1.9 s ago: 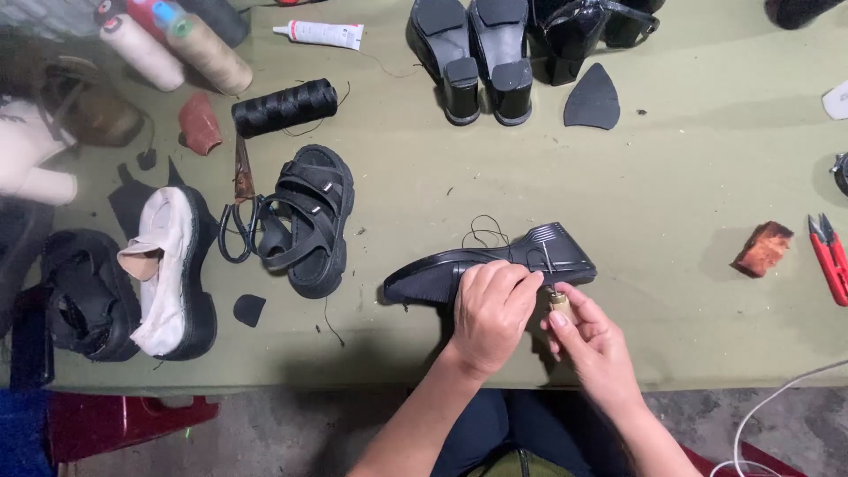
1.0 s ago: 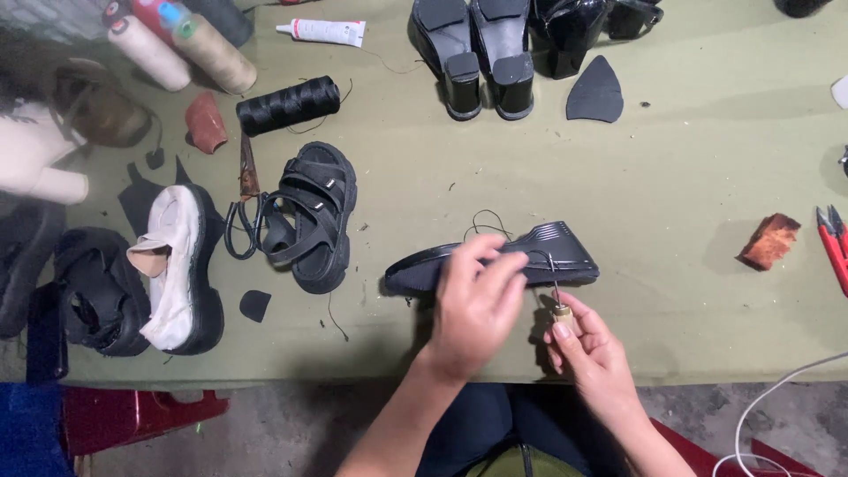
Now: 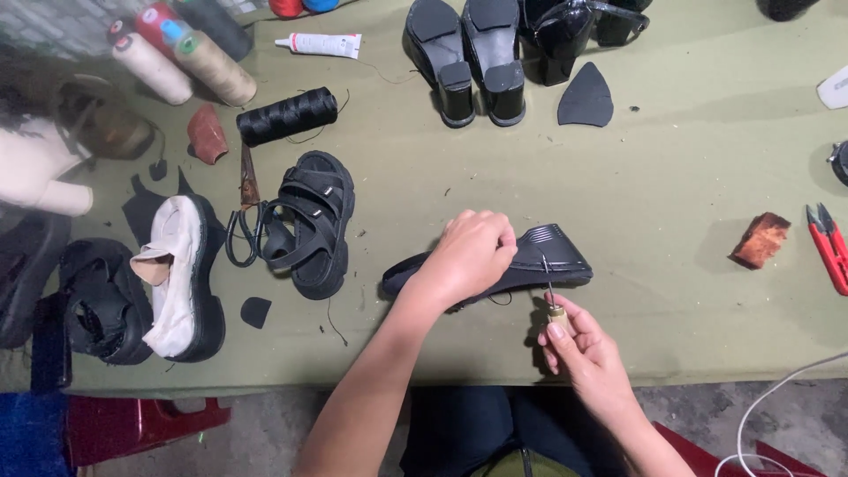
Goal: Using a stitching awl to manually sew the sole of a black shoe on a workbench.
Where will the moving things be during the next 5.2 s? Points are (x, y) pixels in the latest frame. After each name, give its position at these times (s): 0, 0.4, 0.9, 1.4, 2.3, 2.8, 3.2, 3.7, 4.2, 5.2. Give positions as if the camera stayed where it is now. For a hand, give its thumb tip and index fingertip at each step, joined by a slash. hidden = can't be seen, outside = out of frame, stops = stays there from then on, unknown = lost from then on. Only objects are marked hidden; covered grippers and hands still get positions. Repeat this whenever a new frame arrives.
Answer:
black wedge-heeled shoe: (510, 268) (510, 268) (491, 267) (502, 271) (497, 275) (488, 278) (476, 277) (471, 278) (477, 279) (474, 267)
wooden-handled stitching awl: (556, 315) (557, 314) (557, 314) (558, 312) (558, 314) (549, 311) (539, 317) (538, 322) (547, 315) (541, 313)
black sewing thread strand: (514, 250) (509, 236) (513, 237) (557, 241) (515, 257) (511, 256) (489, 237) (515, 261) (539, 298) (494, 290)
left hand: (502, 241)/(505, 258) (493, 234)/(505, 237) (477, 219)/(489, 228) (543, 208)/(550, 217) (493, 245)/(503, 260) (506, 258)/(482, 259) (484, 260)/(462, 250) (511, 257)/(498, 245) (528, 288)/(520, 290) (486, 288)/(468, 301)
right hand: (554, 328)/(547, 297) (552, 327)/(547, 297) (547, 329)/(550, 300) (549, 328)/(551, 299) (549, 330)/(551, 299) (540, 327)/(542, 295) (531, 335)/(532, 303) (531, 342)/(532, 310) (540, 336)/(541, 301) (535, 332)/(535, 302)

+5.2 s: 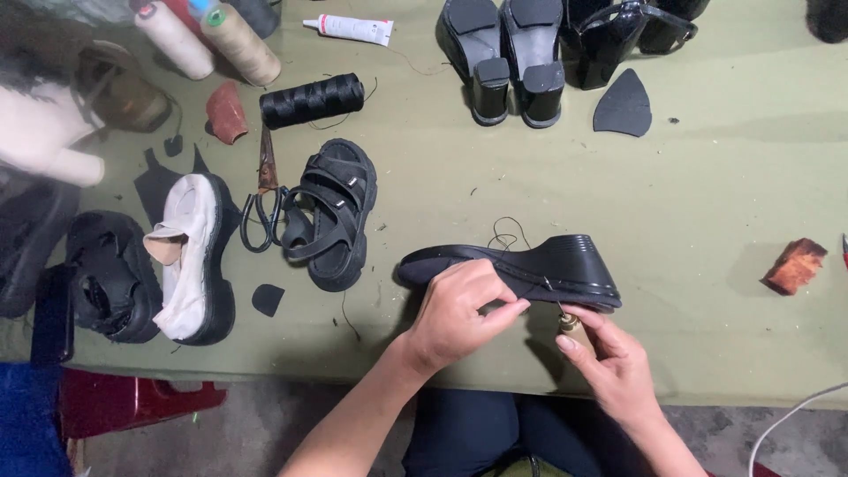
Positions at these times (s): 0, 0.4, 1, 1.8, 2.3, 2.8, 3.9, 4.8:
black wedge-heeled shoe: (514, 273) (511, 278) (510, 274) (521, 248) (520, 246) (523, 244) (489, 242) (486, 237)
wooden-handled stitching awl: (570, 323) (570, 327) (572, 323) (590, 292) (590, 290) (587, 284) (559, 269) (556, 263)
black sewing thread strand: (533, 298) (532, 307) (531, 304) (516, 218) (516, 218) (516, 218) hidden hidden
left hand: (524, 295)/(505, 307) (523, 306)/(500, 320) (523, 298)/(507, 312) (558, 254)/(565, 241) (560, 243)/(557, 261) (563, 239)/(570, 241) (534, 234)/(536, 236) (528, 230)/(531, 231)
right hand: (563, 342)/(563, 311) (564, 344)/(566, 317) (565, 341)/(569, 313) (584, 307)/(582, 276) (594, 296)/(572, 278) (587, 292)/(582, 271) (563, 273)/(553, 260) (559, 273)/(560, 252)

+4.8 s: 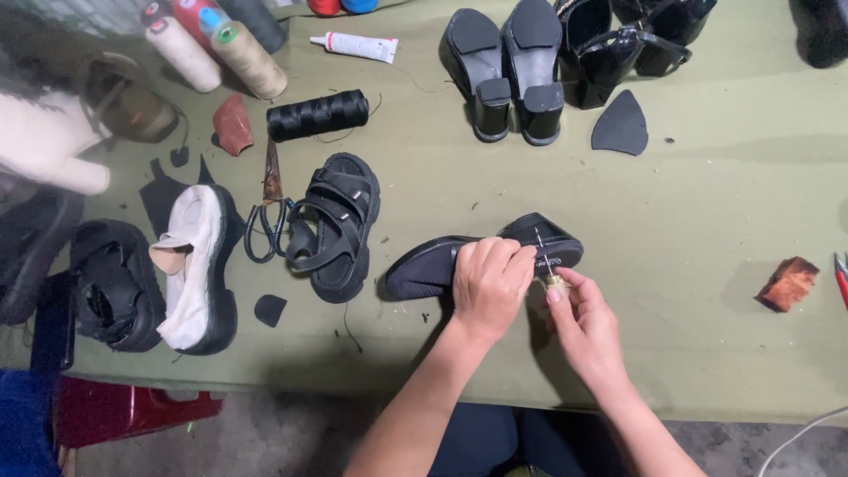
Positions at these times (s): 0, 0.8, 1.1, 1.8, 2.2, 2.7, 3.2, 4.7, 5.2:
wooden-handled stitching awl: (554, 284) (559, 299) (560, 304) (560, 301) (558, 300) (558, 292) (552, 284) stops
black sewing thread strand: hidden hidden hidden hidden (519, 299) (518, 301) (523, 248) (518, 230) (541, 226)
left hand: (526, 252)/(529, 253) (520, 251)/(525, 260) (526, 250)/(517, 270) (521, 247)/(521, 268) (526, 255)/(522, 263) (522, 257)/(519, 258) (522, 244)/(517, 244) (506, 220)/(512, 228) (540, 196)/(536, 213)
right hand: (556, 293)/(557, 273) (560, 305)/(555, 291) (561, 310)/(554, 296) (563, 305)/(550, 294) (561, 306)/(549, 294) (560, 300)/(558, 283) stops

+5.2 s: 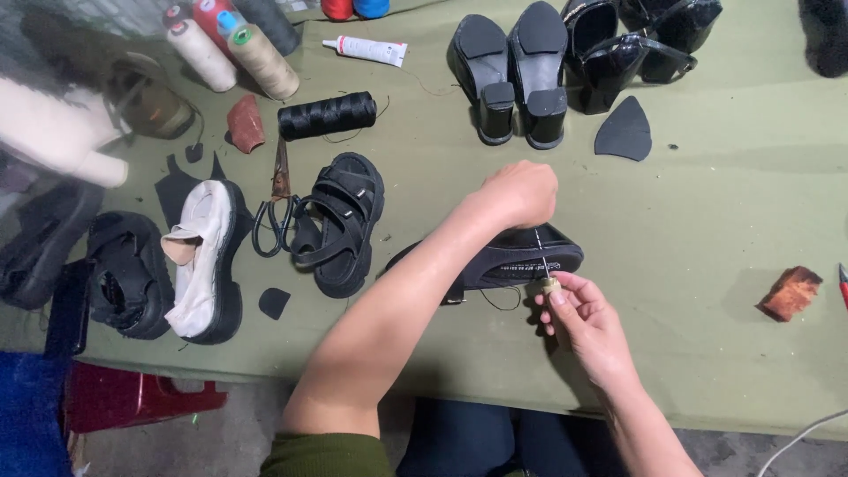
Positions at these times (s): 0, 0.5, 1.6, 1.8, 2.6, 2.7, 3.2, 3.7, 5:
wooden-handled stitching awl: (550, 286) (550, 286) (549, 293) (550, 292) (550, 302) (549, 302) (552, 311) (559, 310) (555, 320)
black sewing thread strand: (541, 225) (533, 224) (532, 228) (532, 234) (510, 301) stops
left hand: (540, 195)/(536, 212) (518, 223)/(514, 241) (512, 231)/(523, 237) (528, 263)/(528, 240) (528, 254)/(516, 255) (528, 254)/(514, 256) (527, 252)/(509, 260) (528, 253)/(514, 258) (529, 249)/(519, 249)
right hand: (557, 294)/(555, 276) (556, 293)/(554, 276) (556, 293)/(544, 280) (558, 294)/(542, 282) (553, 301)/(545, 303) (551, 303)/(545, 299) (559, 312)/(546, 312) (555, 323)/(567, 302) (558, 330)/(548, 317)

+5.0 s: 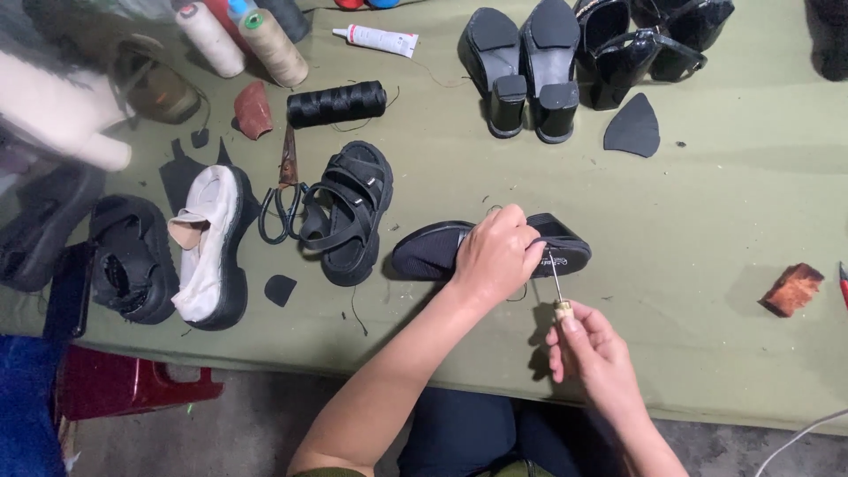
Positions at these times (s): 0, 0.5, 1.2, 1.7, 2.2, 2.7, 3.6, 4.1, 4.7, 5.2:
wooden-handled stitching awl: (563, 311) (568, 298) (559, 267) (579, 260) (581, 262) (583, 260) (570, 264) stops
left hand: (539, 241)/(529, 241) (537, 232)/(526, 233) (527, 210)/(521, 211) (526, 211)/(522, 213) (528, 211)/(522, 210) (528, 212)/(521, 213) (529, 214)/(521, 213) (527, 212)/(521, 211) (516, 220)/(525, 209) (512, 215)/(524, 208)
right hand: (566, 321)/(556, 309) (573, 311)/(573, 288) (562, 288)/(568, 261) (587, 286)/(591, 262) (586, 285)/(598, 265) (590, 288)/(605, 262) (578, 293)/(588, 272) (583, 294)/(592, 273) (591, 291)/(585, 277) (584, 300)/(591, 276)

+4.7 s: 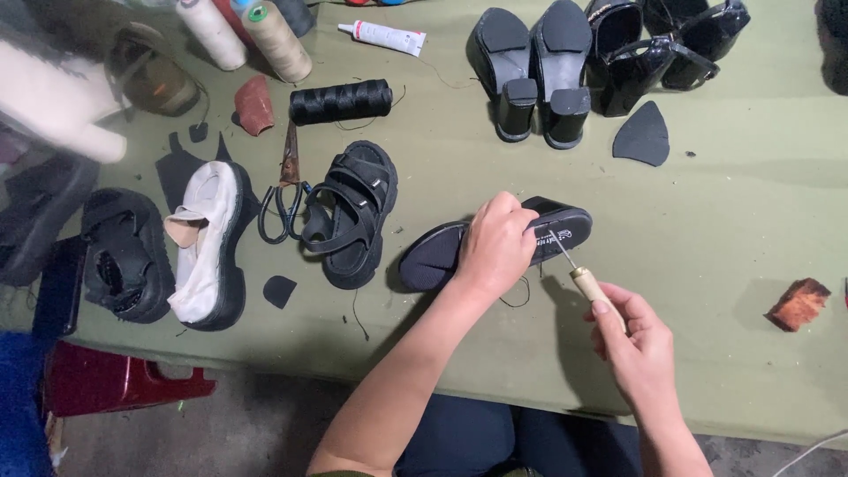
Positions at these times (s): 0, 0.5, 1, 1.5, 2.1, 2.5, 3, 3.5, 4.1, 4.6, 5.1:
black wedge-heeled shoe: (496, 244) (494, 243) (493, 242) (493, 243) (494, 241) (495, 242) (495, 242) (494, 242) (493, 240) (498, 249) (506, 269)
wooden-handled stitching awl: (582, 278) (582, 277) (584, 271) (585, 272) (588, 270) (585, 274) (586, 274) (592, 271) (598, 274) (605, 282) (637, 287)
left hand: (523, 227)/(533, 216) (519, 222)/(532, 215) (519, 222)/(530, 214) (519, 220)/(529, 214) (520, 220)/(531, 211) (524, 224)/(532, 213) (525, 225)/(533, 213) (525, 225)/(533, 213) (531, 221)/(531, 210) (538, 236)/(538, 223) (548, 273)/(551, 269)
right hand: (599, 303)/(593, 288) (592, 312)/(599, 287) (608, 301)/(605, 282) (598, 312)/(610, 273) (597, 304)/(598, 284) (604, 300)/(599, 296) (604, 300)/(600, 291) (610, 299)/(606, 287) (615, 297)/(599, 294) (625, 308)/(606, 298) (642, 309)/(632, 311)

